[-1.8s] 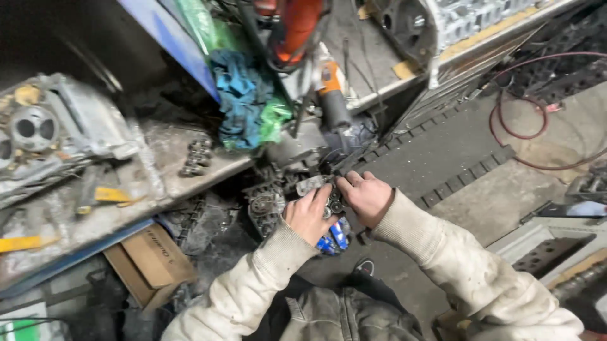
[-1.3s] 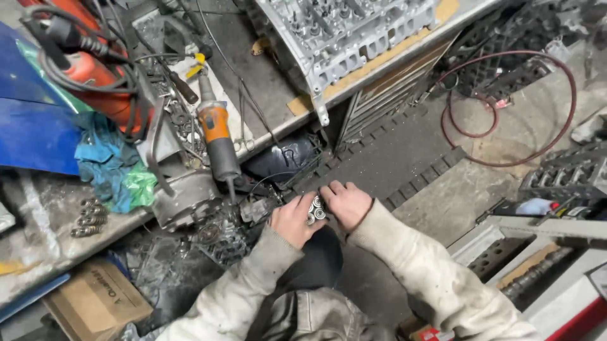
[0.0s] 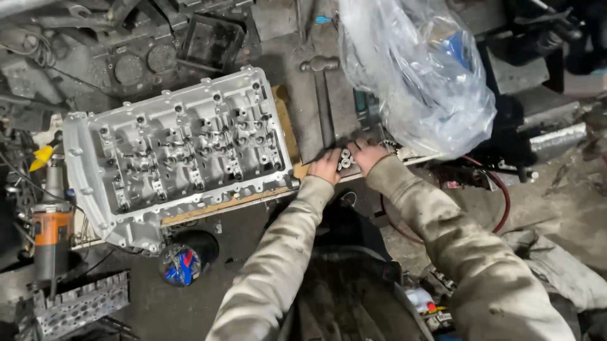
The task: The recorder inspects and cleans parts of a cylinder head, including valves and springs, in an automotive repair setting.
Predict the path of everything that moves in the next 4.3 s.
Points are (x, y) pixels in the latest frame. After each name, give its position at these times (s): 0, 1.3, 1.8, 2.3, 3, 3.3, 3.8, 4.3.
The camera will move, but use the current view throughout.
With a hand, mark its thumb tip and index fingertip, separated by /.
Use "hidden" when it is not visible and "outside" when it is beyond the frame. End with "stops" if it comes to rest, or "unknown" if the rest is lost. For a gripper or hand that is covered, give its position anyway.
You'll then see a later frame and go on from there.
left hand: (351, 169)/(339, 149) (342, 167)/(334, 159) (337, 172)/(334, 161) (336, 179)/(332, 159) (322, 159)/(316, 141) (315, 156)/(311, 140) (340, 165)/(340, 154) (341, 165)/(342, 154)
right hand: (360, 162)/(349, 146) (367, 164)/(372, 155) (364, 163)/(368, 153) (312, 132)/(310, 120) (360, 150)/(359, 140) (363, 150)/(362, 141) (364, 152)/(363, 141) (358, 151)/(357, 135)

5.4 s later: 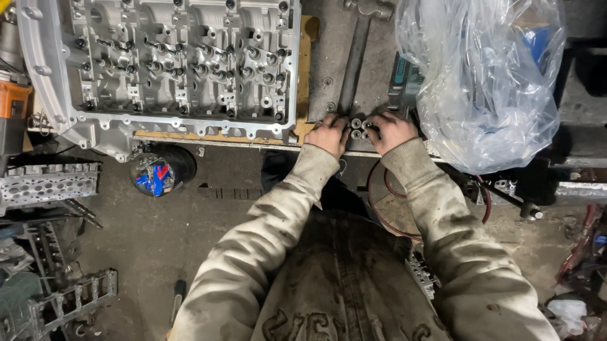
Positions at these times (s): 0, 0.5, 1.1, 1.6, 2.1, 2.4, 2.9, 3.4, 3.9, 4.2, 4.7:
bunch of valve springs: (357, 127) (360, 126) (358, 125) (356, 119) (358, 116) (360, 114) (365, 116) (365, 115) (370, 110) stops
left hand: (348, 131)/(345, 123) (338, 133)/(337, 112) (351, 141)/(339, 116) (361, 132)/(344, 120) (361, 132)/(342, 121) (361, 129)/(341, 120) (358, 134)/(343, 121) (351, 127)/(336, 128) (331, 128)/(323, 114) (337, 128)/(327, 115) (339, 146)/(334, 129)
right hand: (367, 130)/(372, 120) (377, 131)/(378, 109) (365, 139)/(371, 114) (365, 128)/(367, 120) (365, 129)/(381, 106) (365, 131)/(388, 106) (364, 131)/(381, 111) (370, 138)/(376, 116) (374, 137)/(381, 119) (369, 136)/(373, 128) (353, 144)/(360, 130)

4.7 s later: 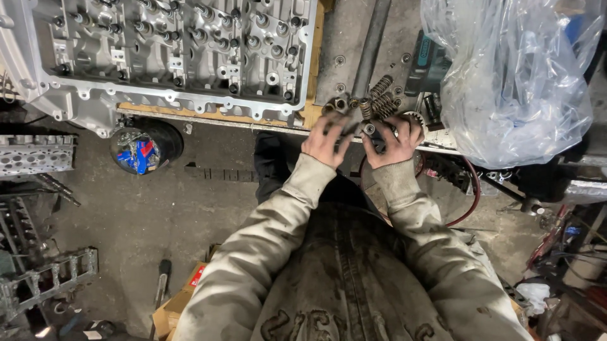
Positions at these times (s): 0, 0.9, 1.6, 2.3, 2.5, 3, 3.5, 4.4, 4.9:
clear plastic bag: (512, 80) (512, 80) (512, 80) (512, 80) (512, 80) (512, 80) (512, 80) (512, 80) (572, 26)
single valve spring: hidden (332, 128) (346, 132) (318, 122) (323, 123) (339, 132) (346, 127) hidden hidden
left hand: (350, 138)/(347, 119) (333, 135)/(327, 120) (347, 146)/(341, 123) (320, 129)/(312, 116) (325, 130)/(314, 117) (339, 140)/(332, 129) (353, 134)/(340, 122) (337, 148)/(340, 137) (353, 150)/(357, 143)
right hand: (365, 136)/(374, 122) (351, 132)/(357, 122) (357, 129)/(359, 123) (357, 134)/(367, 119) (360, 133)/(368, 118) (368, 154)/(371, 147) (423, 187)/(423, 180) (369, 141)/(371, 132) (516, 130)/(535, 120)

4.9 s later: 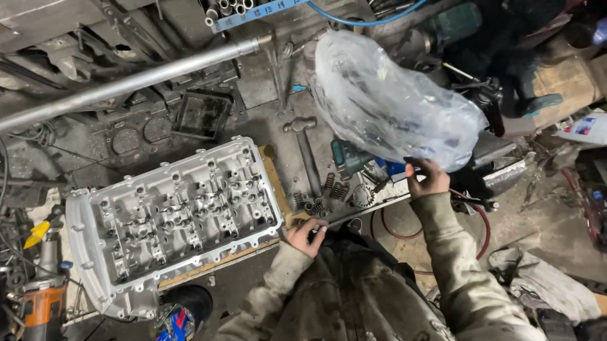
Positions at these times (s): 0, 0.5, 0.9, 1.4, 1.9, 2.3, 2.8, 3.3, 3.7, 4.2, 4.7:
clear plastic bag: (396, 102) (394, 125) (394, 125) (394, 125) (394, 125) (394, 125) (417, 87) (467, 80) (417, 83) (368, 93) (356, 197)
left hand: (324, 230)/(324, 224) (407, 202)/(407, 195) (441, 199)/(439, 192) (386, 213)/(381, 206) (295, 258)/(288, 253) (312, 282)/(307, 276) (389, 209)/(383, 194) (472, 160)/(448, 46) (434, 106)/(409, 63) (409, 118)/(399, 91) (382, 210)/(372, 179)
right hand: (407, 165)/(412, 155) (445, 197)/(444, 188) (559, 180)/(554, 174) (435, 182)/(428, 172) (335, 241)/(327, 235) (358, 201)/(355, 163) (505, 114)/(492, 91) outside (489, 82)/(497, 34) (420, 115)/(425, 81) (382, 199)/(368, 182)

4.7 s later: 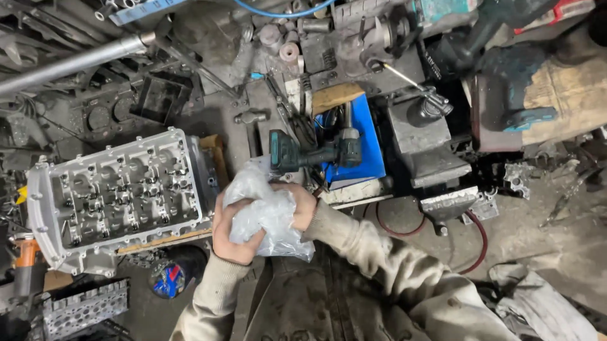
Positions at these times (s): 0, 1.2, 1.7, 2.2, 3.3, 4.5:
clear plastic bag: (264, 210) (350, 102) (337, 93) (341, 98) hidden hidden
left hand: (262, 232)/(249, 202) (228, 168)/(229, 156) (164, 200)/(167, 189) (134, 285)/(137, 275) outside outside
right hand: (268, 220)/(259, 201) (336, 130)/(336, 93) (314, 124)/(322, 87) (318, 136)/(333, 102) (18, 272)/(17, 266) outside

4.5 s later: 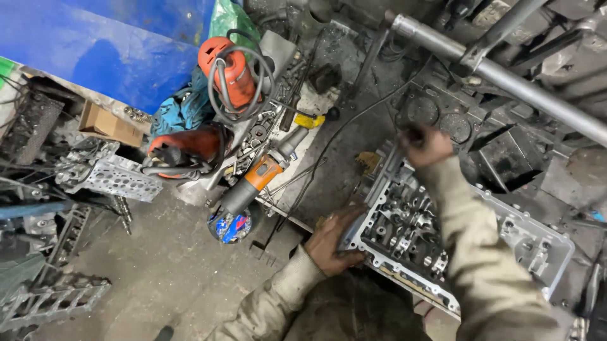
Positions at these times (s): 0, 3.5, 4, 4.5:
right hand: (401, 136)/(401, 129) outside outside outside

